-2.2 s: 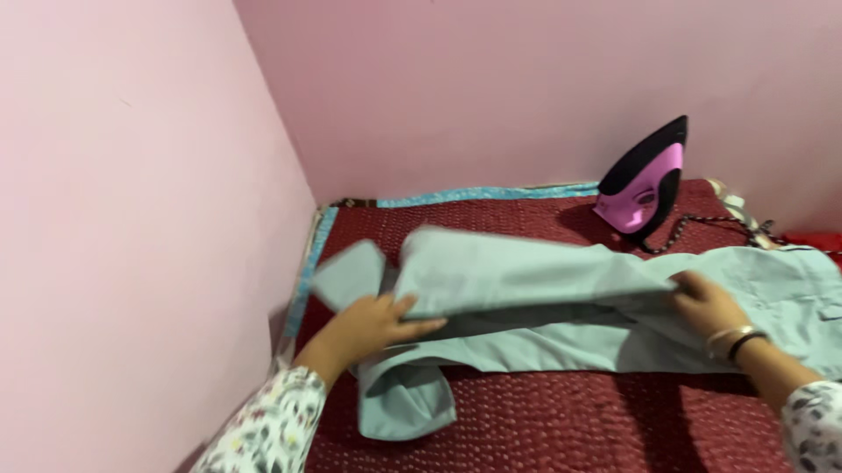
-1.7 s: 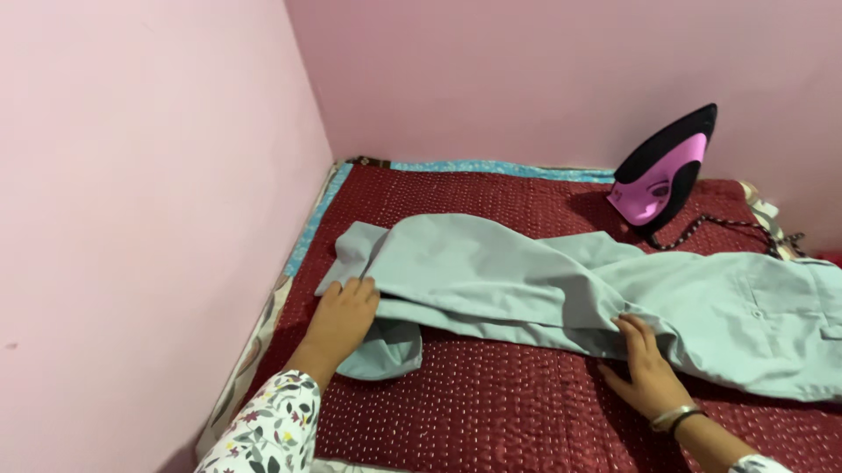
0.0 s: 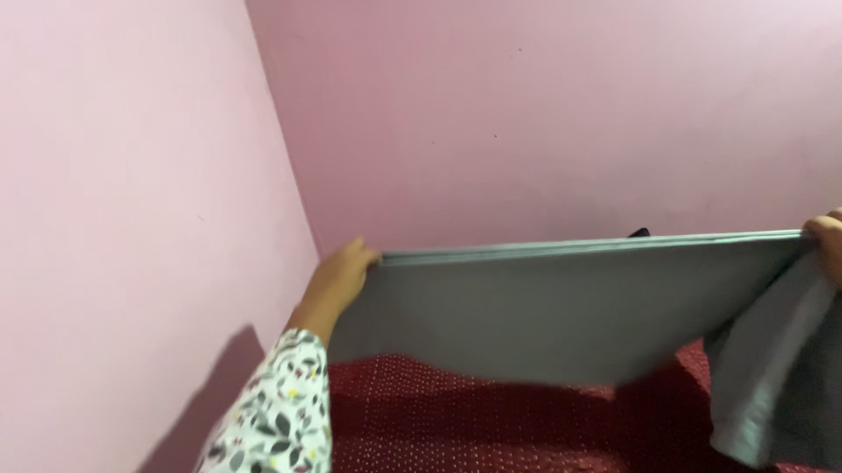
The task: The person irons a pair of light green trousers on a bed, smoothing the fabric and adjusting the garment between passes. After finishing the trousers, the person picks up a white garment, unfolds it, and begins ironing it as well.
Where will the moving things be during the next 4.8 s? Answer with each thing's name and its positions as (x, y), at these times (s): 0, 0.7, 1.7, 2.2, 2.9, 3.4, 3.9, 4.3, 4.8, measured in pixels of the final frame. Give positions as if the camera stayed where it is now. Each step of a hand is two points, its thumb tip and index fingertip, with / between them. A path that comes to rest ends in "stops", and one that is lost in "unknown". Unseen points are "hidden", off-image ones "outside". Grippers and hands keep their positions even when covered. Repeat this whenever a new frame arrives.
light green trousers: (605, 313) (585, 401) (553, 407) (567, 429) (521, 421) (527, 417) (528, 424) (533, 421) (578, 417)
left hand: (365, 270)/(380, 266) (316, 425)/(327, 417) (325, 395)/(305, 397) (303, 405)/(288, 392) (459, 424)/(440, 389) outside/(655, 428) outside/(664, 461) outside/(676, 469) outside/(651, 453)

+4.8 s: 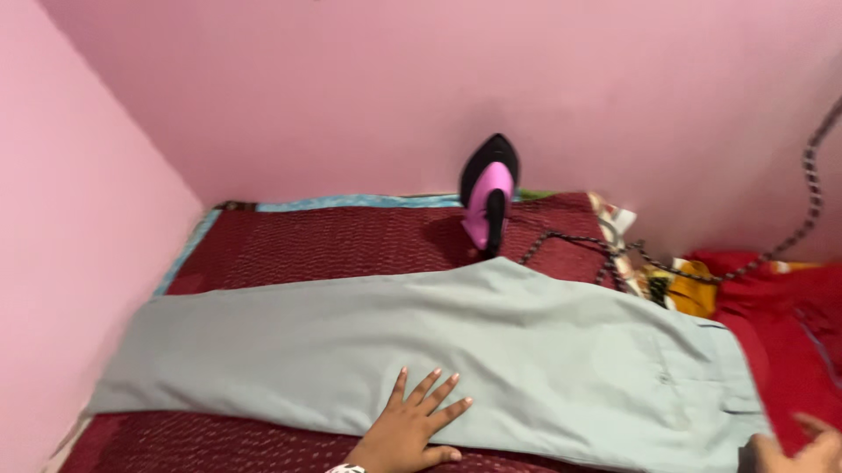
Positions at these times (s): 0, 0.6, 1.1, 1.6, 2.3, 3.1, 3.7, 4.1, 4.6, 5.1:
light green trousers: (441, 352) (426, 346) (426, 346) (418, 350) (411, 346) (419, 355) (419, 355) (419, 355) (425, 360) (438, 356)
left hand: (462, 458)/(470, 400) (209, 405)/(235, 380) (140, 407)/(174, 373) (206, 315)/(212, 302) (192, 304)/(189, 304) (174, 343)/(162, 315) (216, 360)/(195, 330) (451, 392)/(439, 342) (587, 421)/(566, 358) (505, 466)/(501, 396)
right hand: (753, 426)/(791, 420) (395, 416)/(392, 374) (324, 368)/(333, 337) (446, 296)/(451, 285) (496, 268)/(504, 269) (460, 319)/(482, 290) (500, 398)/(549, 369) (501, 395)/(524, 352) (714, 374)/(736, 390) (745, 414)/(721, 425)

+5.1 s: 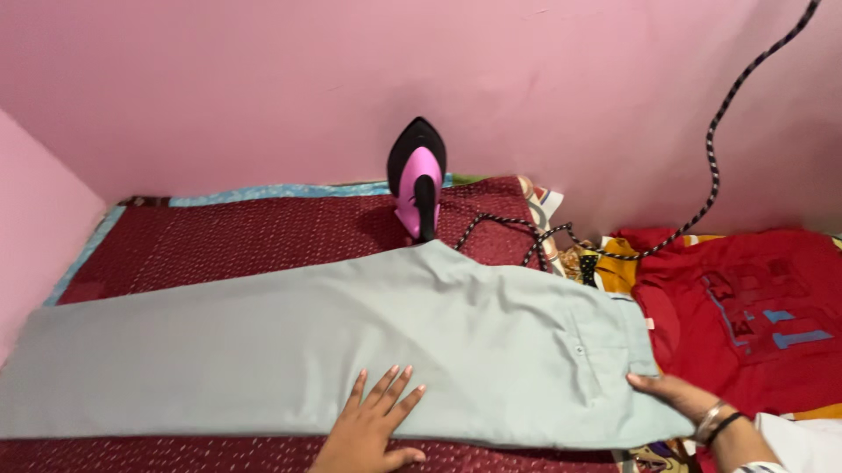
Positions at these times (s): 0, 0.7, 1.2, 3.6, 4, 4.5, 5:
light green trousers: (368, 348) (416, 358) (494, 405) (741, 337) (755, 343) (713, 313) (713, 313)
white garment with colorful trim: (803, 444) (803, 444) (803, 444) (803, 444) (803, 444) (803, 444) outside
left hand: (421, 449)/(419, 383) (246, 443)/(271, 394) (323, 454)/(339, 411) (613, 410)/(579, 406) (595, 411)/(561, 394) (571, 403)/(520, 403) outside/(670, 464)
right hand: (635, 377)/(618, 389) (814, 336)/(782, 347) outside unknown

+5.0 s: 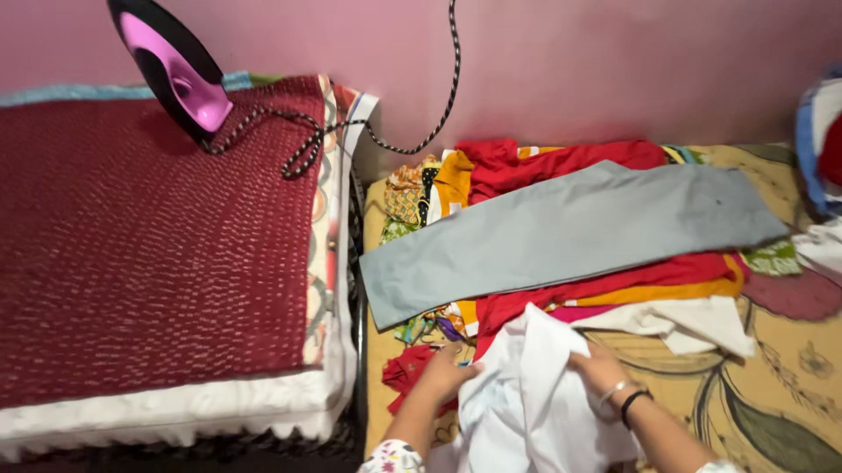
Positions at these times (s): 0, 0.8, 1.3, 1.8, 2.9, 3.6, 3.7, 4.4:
white garment with colorful trim: (533, 401) (478, 359) (81, 290) outside (86, 232) (60, 240) (28, 238) outside
left hand: (483, 366)/(461, 340) (350, 268)/(391, 233) outside outside (33, 182)/(42, 175) outside/(7, 164) outside outside
right hand: (566, 354)/(558, 346) (629, 416)/(597, 180) (195, 283)/(186, 226) outside (56, 210)/(73, 185) (7, 193)/outside outside outside

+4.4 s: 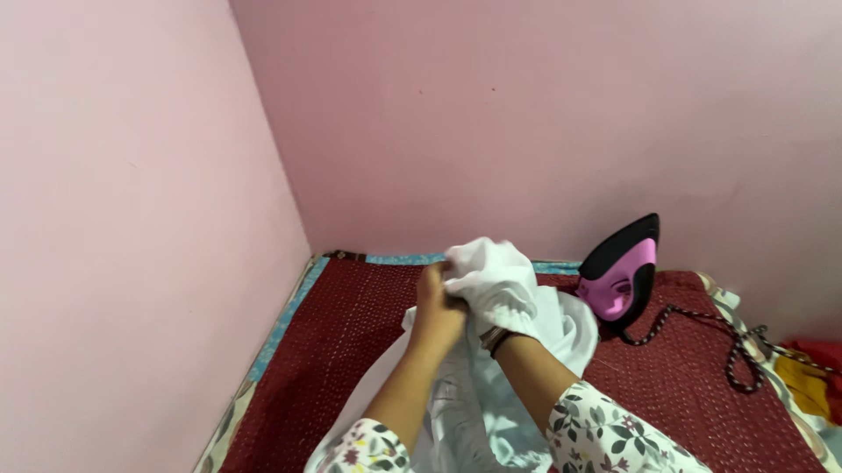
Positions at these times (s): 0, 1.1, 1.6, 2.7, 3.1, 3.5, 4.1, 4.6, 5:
white garment with colorful trim: (480, 361) (469, 366) (511, 355) (490, 369) (499, 366) (482, 391) (512, 333) (516, 376) (520, 375)
left hand: (469, 301)/(458, 266) (380, 310)/(361, 294) (515, 270)/(505, 264) (408, 256)/(415, 259) (514, 367)/(495, 378) (479, 382)/(458, 376) (383, 287)/(378, 288) (469, 368)/(473, 335) (485, 334)/(471, 328)
right hand: (465, 269)/(455, 259) (571, 257)/(552, 269) (568, 226)/(560, 205) (565, 261)/(552, 254) (635, 262)/(625, 242) (486, 376)/(482, 354) (620, 270)/(609, 273) (488, 383)/(482, 374) (511, 292)/(511, 290)

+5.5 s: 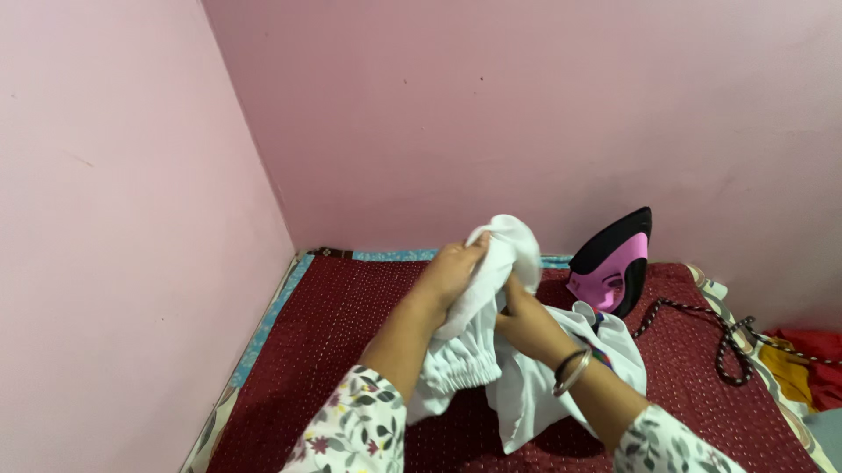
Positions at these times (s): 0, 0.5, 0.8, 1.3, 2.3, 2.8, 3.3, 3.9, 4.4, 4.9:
white garment with colorful trim: (507, 348) (487, 351) (490, 388) (488, 393) (479, 384) (475, 367) (474, 364) (492, 356) (524, 335) (578, 409)
left hand: (486, 233)/(500, 253) (385, 272)/(374, 280) (416, 334)/(401, 329) (401, 285)/(401, 298) (467, 309)/(441, 273) (406, 254)/(435, 257) (391, 267)/(377, 265) (436, 263)/(439, 274) (432, 270)/(444, 265) (458, 386)/(448, 397)
right hand: (485, 315)/(482, 284) (577, 331)/(566, 313) (509, 428)/(503, 425) (464, 431)/(462, 436) (453, 240)/(463, 243) (476, 294)/(477, 279) (520, 215)/(508, 226) (526, 224)/(541, 224) (699, 163)/(676, 183) unknown

